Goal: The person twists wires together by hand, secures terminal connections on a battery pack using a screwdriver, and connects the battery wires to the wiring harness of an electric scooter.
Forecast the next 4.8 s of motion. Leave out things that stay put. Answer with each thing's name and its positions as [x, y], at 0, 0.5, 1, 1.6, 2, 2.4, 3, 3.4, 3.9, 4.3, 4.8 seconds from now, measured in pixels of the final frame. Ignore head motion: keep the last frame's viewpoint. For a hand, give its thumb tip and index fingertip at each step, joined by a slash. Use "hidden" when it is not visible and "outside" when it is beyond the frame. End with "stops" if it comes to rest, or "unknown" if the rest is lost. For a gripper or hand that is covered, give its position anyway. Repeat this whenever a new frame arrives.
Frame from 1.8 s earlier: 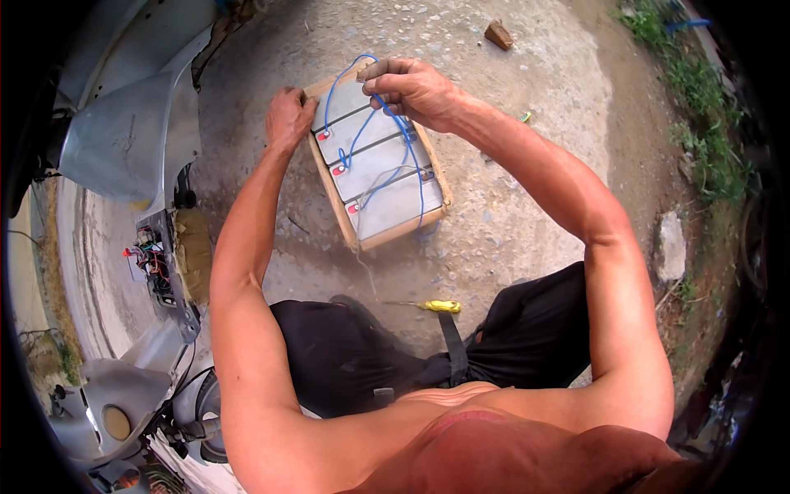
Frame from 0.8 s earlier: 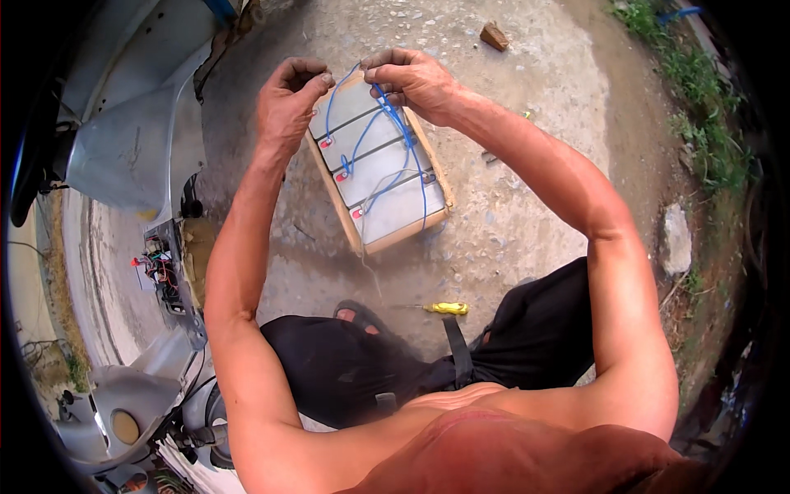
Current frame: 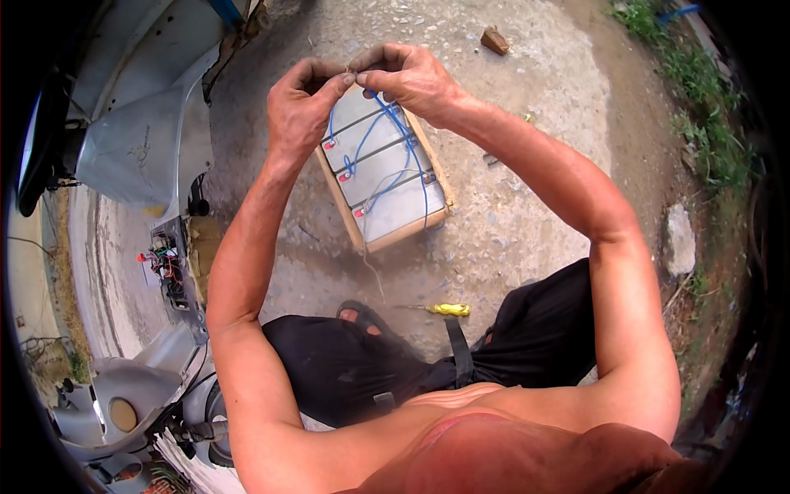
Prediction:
long blue lead wire: [399, 120] [403, 134] [416, 137] [439, 138] [443, 138] [442, 137] [455, 143] [452, 142] [442, 125] [437, 122] [448, 133]
left hand: [349, 77]/[344, 75] [343, 82]/[338, 75] [343, 81]/[337, 84] [342, 82]/[344, 83] [344, 82]/[347, 79] [342, 81]/[342, 80] [353, 82]/[352, 81] [346, 78]/[347, 78] [353, 88]/[355, 82] [352, 90]/[349, 79] [351, 88]/[350, 89]
right hand: [358, 79]/[357, 73] [356, 88]/[351, 81] [359, 91]/[359, 86] [358, 89]/[361, 77] [362, 86]/[362, 74] [362, 85]/[363, 75] [365, 90]/[371, 76] [362, 85]/[370, 73] [361, 89]/[375, 90] [364, 85]/[370, 91] [372, 88]/[373, 76]

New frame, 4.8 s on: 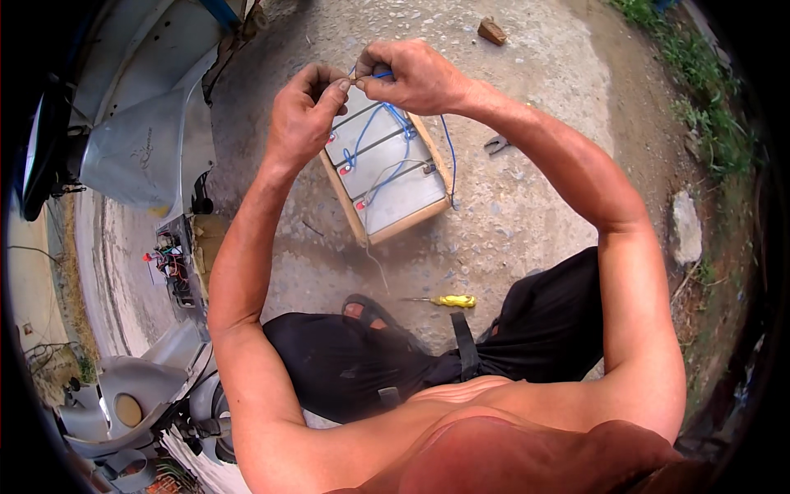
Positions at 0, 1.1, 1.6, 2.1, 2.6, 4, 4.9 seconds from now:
long blue lead wire: [443, 122] [377, 82] [432, 143] [426, 130] [437, 128] [345, 103] [350, 103]
left hand: [345, 83]/[345, 84] [344, 97]/[343, 92] [345, 95]/[343, 94] [341, 94]/[335, 92] [328, 83]/[335, 85] [315, 110]/[312, 111] [311, 111]/[311, 108]
right hand: [366, 81]/[367, 70] [363, 88]/[360, 74] [360, 86]/[367, 81] [354, 80]/[361, 100] [346, 84]/[355, 87] [362, 101]/[361, 97] [374, 105]/[371, 106]

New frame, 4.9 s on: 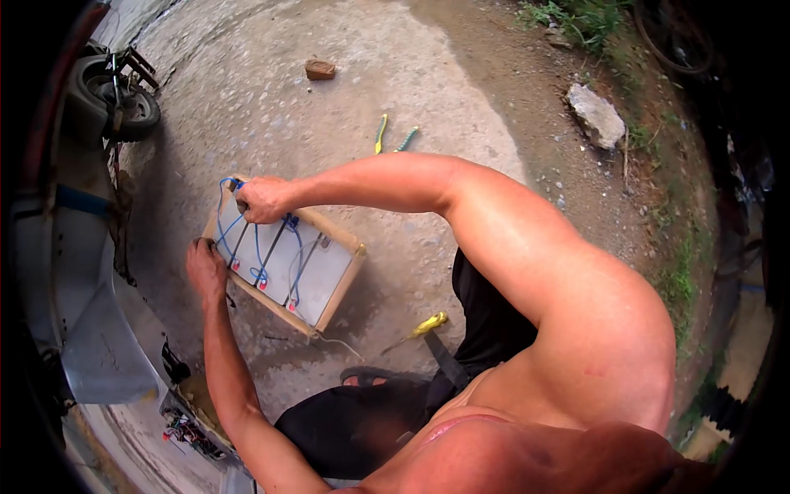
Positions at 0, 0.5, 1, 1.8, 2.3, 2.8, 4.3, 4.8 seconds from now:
long blue lead wire: [235, 222] [236, 223] [234, 228] [243, 228] [249, 232] [249, 234] [242, 237] [243, 237]
right hand: [252, 215]/[250, 215] [250, 217]/[249, 215] [248, 218]/[248, 215] [257, 220]/[252, 217] [262, 224]/[257, 222] [266, 225]/[260, 223] [258, 230]/[262, 228] [259, 230]/[262, 226]

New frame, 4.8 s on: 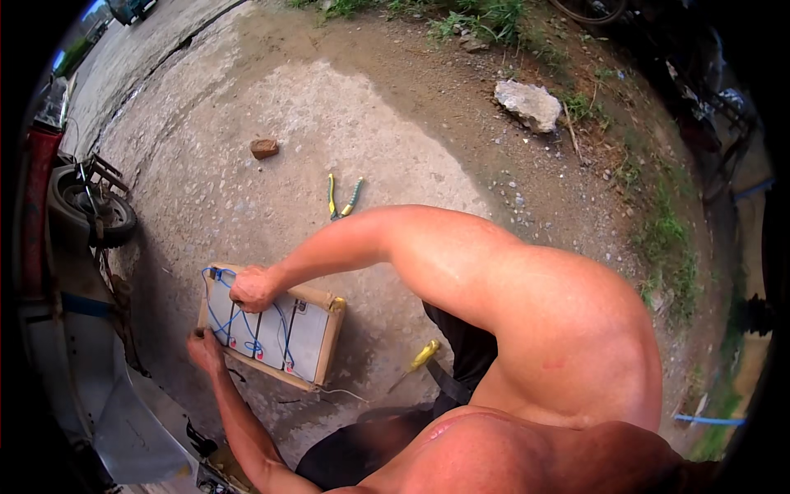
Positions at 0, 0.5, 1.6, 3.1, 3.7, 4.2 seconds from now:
yellow-handled screwdriver: [418, 361] [418, 361] [418, 361] [297, 432] [165, 351] [172, 343]
long blue lead wire: [235, 315] [235, 314] [236, 305] stops
right hand: [245, 306]/[248, 302] [244, 305]/[246, 302] [242, 298]/[242, 294] [243, 294]/[242, 286] [246, 298]/[244, 292] [247, 299]/[244, 294]

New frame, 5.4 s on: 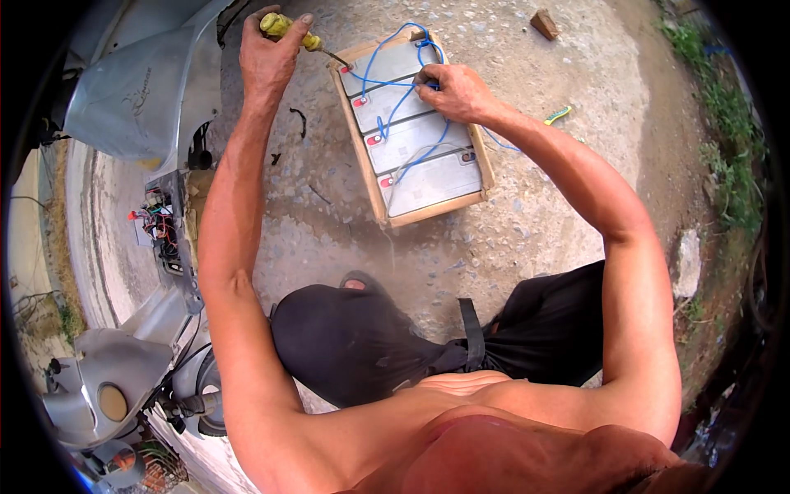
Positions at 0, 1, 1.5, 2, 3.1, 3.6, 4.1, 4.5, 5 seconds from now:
yellow-handled screwdriver: [301, 38] [319, 39] [326, 35] [327, 30] [324, 31] [325, 31] [321, 27] [331, 41] [339, 33]
long blue lead wire: [409, 84] [409, 82] [410, 82] [407, 82] [438, 90] [430, 75] [436, 85] stops
left hand: [315, 19]/[288, 13] [316, 20]/[306, 4] [324, 13]/outside [319, 10]/[312, 1] [318, 15]/outside [322, 9]/outside [350, 31]/[336, 18] [363, 87]/[348, 58] [370, 83]/[359, 59]
right hand: [427, 89]/[425, 83] [422, 87]/[421, 81] [421, 88]/[422, 80] [420, 85]/[419, 80] [412, 46]/[403, 28] [417, 30]/[406, 11] [327, 11]/[326, 3] [335, 23]/[337, 22] [342, 25]/[343, 14]

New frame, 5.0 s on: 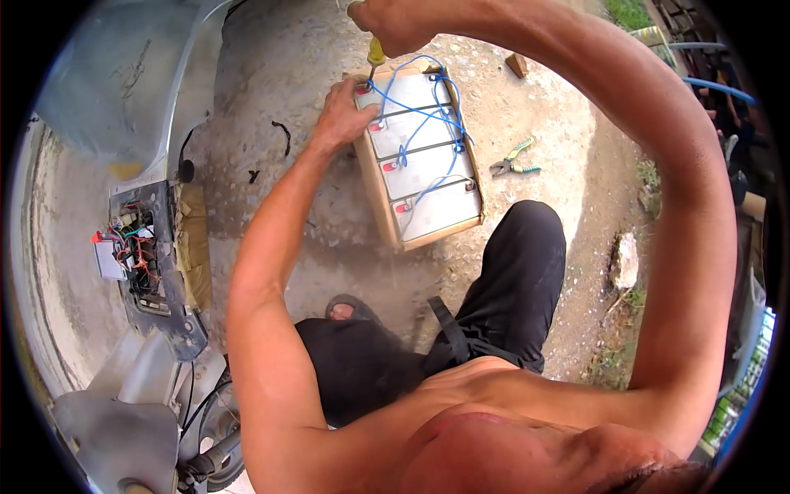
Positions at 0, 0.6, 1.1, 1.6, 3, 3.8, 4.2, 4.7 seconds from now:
yellow-handled screwdriver: [375, 53] [372, 58] [380, 61] [387, 65] [385, 60] [390, 63] [380, 72] [387, 62]
right hand: [380, 46]/[380, 34] [375, 52]/[382, 44] [388, 52]/[396, 44] [386, 67]/[404, 67] [381, 58]/[389, 56] [386, 64]/[401, 62] [391, 64]/[378, 55] [399, 58]/[387, 47]

